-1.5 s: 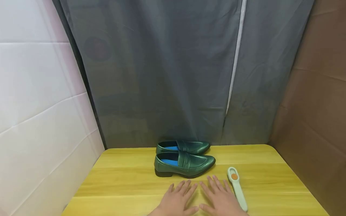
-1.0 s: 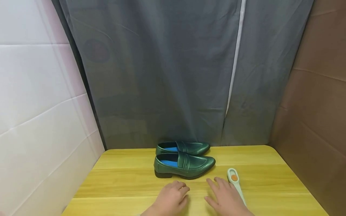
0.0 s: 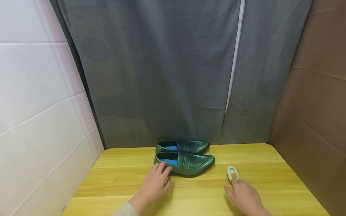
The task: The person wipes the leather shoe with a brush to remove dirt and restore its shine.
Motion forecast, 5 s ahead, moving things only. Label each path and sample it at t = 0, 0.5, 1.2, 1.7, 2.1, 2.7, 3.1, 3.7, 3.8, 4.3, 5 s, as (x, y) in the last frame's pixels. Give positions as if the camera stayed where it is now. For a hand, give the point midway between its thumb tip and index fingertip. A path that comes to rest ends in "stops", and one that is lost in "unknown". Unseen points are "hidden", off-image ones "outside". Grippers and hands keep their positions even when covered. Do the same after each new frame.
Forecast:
green leather loafer: (184, 164) (184, 164) (184, 164) (184, 165) (184, 165) (184, 165) (184, 166) (185, 169) (185, 170) (187, 175) (190, 180)
pale green shoe brush with orange button: (235, 179) (235, 179) (238, 189) (237, 188) (238, 188) (240, 187) (241, 188) (241, 189) (241, 189) (238, 188) (235, 186)
left hand: (164, 172) (159, 163) (155, 158) (155, 160) (154, 161) (154, 163) (154, 164) (154, 167) (154, 168) (155, 172) (159, 178)
right hand: (220, 186) (229, 184) (228, 189) (226, 188) (226, 189) (230, 190) (230, 189) (231, 190) (231, 190) (228, 188) (225, 187)

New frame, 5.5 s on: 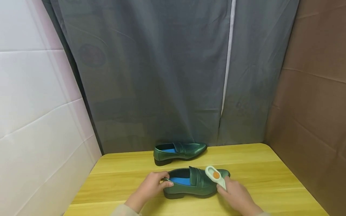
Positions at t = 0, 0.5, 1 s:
pale green shoe brush with orange button: (222, 183) (217, 182) (214, 184)
right hand: (213, 184) (208, 184) (204, 185)

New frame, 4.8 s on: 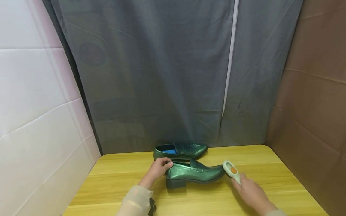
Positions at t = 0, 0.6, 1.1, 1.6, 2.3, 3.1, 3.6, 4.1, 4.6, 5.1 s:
pale green shoe brush with orange button: (237, 178) (234, 183) (227, 186) (222, 189) (213, 188) (207, 187) (200, 188) (193, 188) (186, 186) (183, 184)
right hand: (227, 180) (223, 185) (217, 188) (212, 190) (204, 190) (199, 188) (193, 188) (185, 188) (179, 186) (176, 184)

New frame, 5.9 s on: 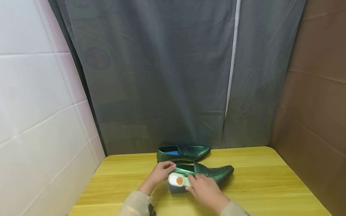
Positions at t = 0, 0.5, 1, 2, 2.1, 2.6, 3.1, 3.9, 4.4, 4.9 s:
pale green shoe brush with orange button: (188, 182) (196, 183) (204, 185) (220, 187) (221, 187) (230, 187) (233, 185) (237, 182) (238, 179) (239, 176)
right hand: (181, 183) (188, 184) (195, 185) (211, 189) (212, 189) (219, 189) (222, 187) (226, 184) (228, 181) (230, 178)

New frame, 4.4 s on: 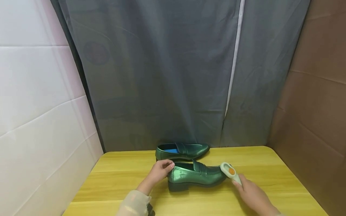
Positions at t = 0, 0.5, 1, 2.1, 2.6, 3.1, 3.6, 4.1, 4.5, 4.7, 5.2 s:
pale green shoe brush with orange button: (237, 178) (238, 175) (236, 175) (228, 180) (221, 181) (214, 181) (210, 181) (205, 180) (197, 179) (194, 178) (188, 177)
left hand: (168, 164) (167, 165) (168, 165) (168, 164) (168, 164) (168, 165) (169, 166) (170, 171) stops
right hand: (226, 180) (228, 177) (226, 177) (217, 182) (210, 181) (203, 182) (200, 183) (195, 182) (187, 181) (185, 180) (179, 179)

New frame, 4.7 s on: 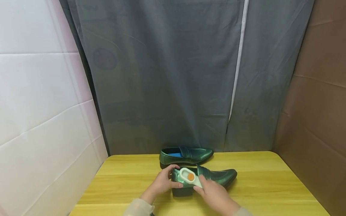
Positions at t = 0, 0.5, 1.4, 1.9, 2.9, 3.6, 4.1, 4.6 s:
pale green shoe brush with orange button: (198, 182) (192, 181) (187, 177) (187, 178) (193, 181) (200, 184) (205, 185) (211, 186)
right hand: (188, 185) (183, 183) (179, 180) (178, 180) (184, 183) (191, 185) (196, 186) (201, 187)

